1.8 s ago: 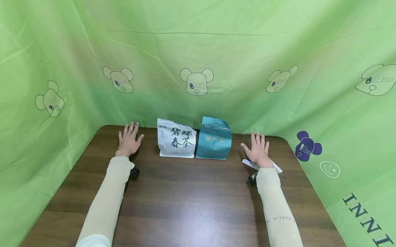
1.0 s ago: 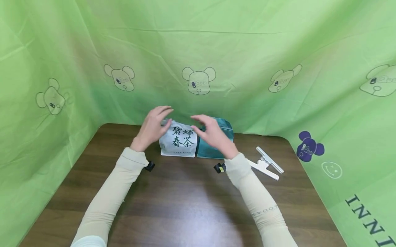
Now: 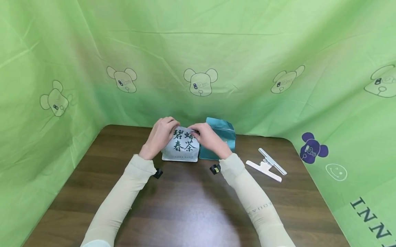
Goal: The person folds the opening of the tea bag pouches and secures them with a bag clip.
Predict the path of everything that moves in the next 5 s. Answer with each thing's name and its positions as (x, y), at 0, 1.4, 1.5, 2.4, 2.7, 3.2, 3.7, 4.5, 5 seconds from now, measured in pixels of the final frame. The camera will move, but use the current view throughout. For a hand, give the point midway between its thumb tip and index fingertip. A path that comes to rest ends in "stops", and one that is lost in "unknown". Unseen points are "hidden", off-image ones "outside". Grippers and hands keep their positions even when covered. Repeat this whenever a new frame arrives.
white tea pouch with green characters: (181, 143) (178, 156) (178, 156) stops
left hand: (189, 125) (198, 142) (198, 142) (199, 143) (199, 143) (195, 143) (189, 140) (191, 141) (190, 143)
right hand: (198, 131) (202, 148) (203, 147) (204, 146) (203, 146) (203, 146) (203, 146) (200, 150) (197, 154)

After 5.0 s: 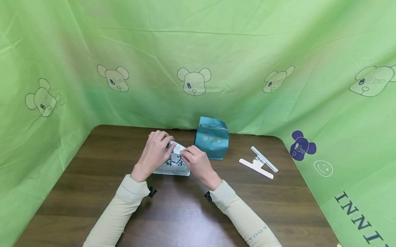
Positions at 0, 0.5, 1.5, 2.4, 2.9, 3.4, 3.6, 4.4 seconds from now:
right hand: (191, 154) (190, 153) (186, 146) stops

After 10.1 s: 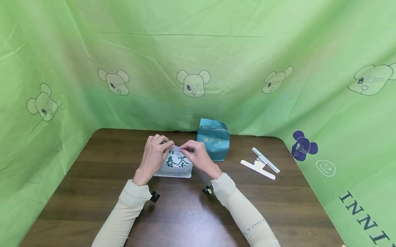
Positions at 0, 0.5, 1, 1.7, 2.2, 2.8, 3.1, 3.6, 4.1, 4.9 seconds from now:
right hand: (190, 150) (188, 148) (187, 147) (189, 149) (192, 151) (194, 152) (195, 151) (197, 152) (198, 152) (228, 151)

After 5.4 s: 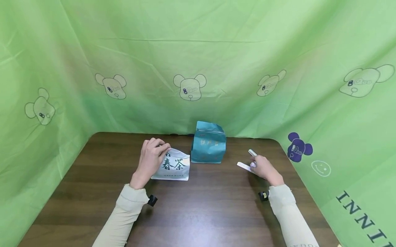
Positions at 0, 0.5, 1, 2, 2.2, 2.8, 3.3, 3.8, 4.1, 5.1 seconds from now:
light purple bag clip: (254, 169) (253, 170) (253, 172) (228, 167) (222, 167) (207, 164) (201, 161) (198, 158) (197, 158) (186, 153)
right hand: (261, 165) (263, 169) (262, 168) (240, 163) (233, 164) (220, 162) (212, 160) (210, 156) (208, 157) (196, 152)

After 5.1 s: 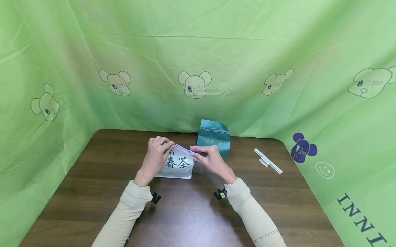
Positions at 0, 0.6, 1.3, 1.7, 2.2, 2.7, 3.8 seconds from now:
light purple bag clip: (190, 152) (188, 151) (185, 149) (183, 147) (180, 145) stops
left hand: (186, 146) (182, 143) (180, 140) (178, 139) (177, 137) (177, 138) (179, 143)
right hand: (200, 151) (199, 149) (196, 147) (194, 145) (191, 143) (190, 143) (189, 147)

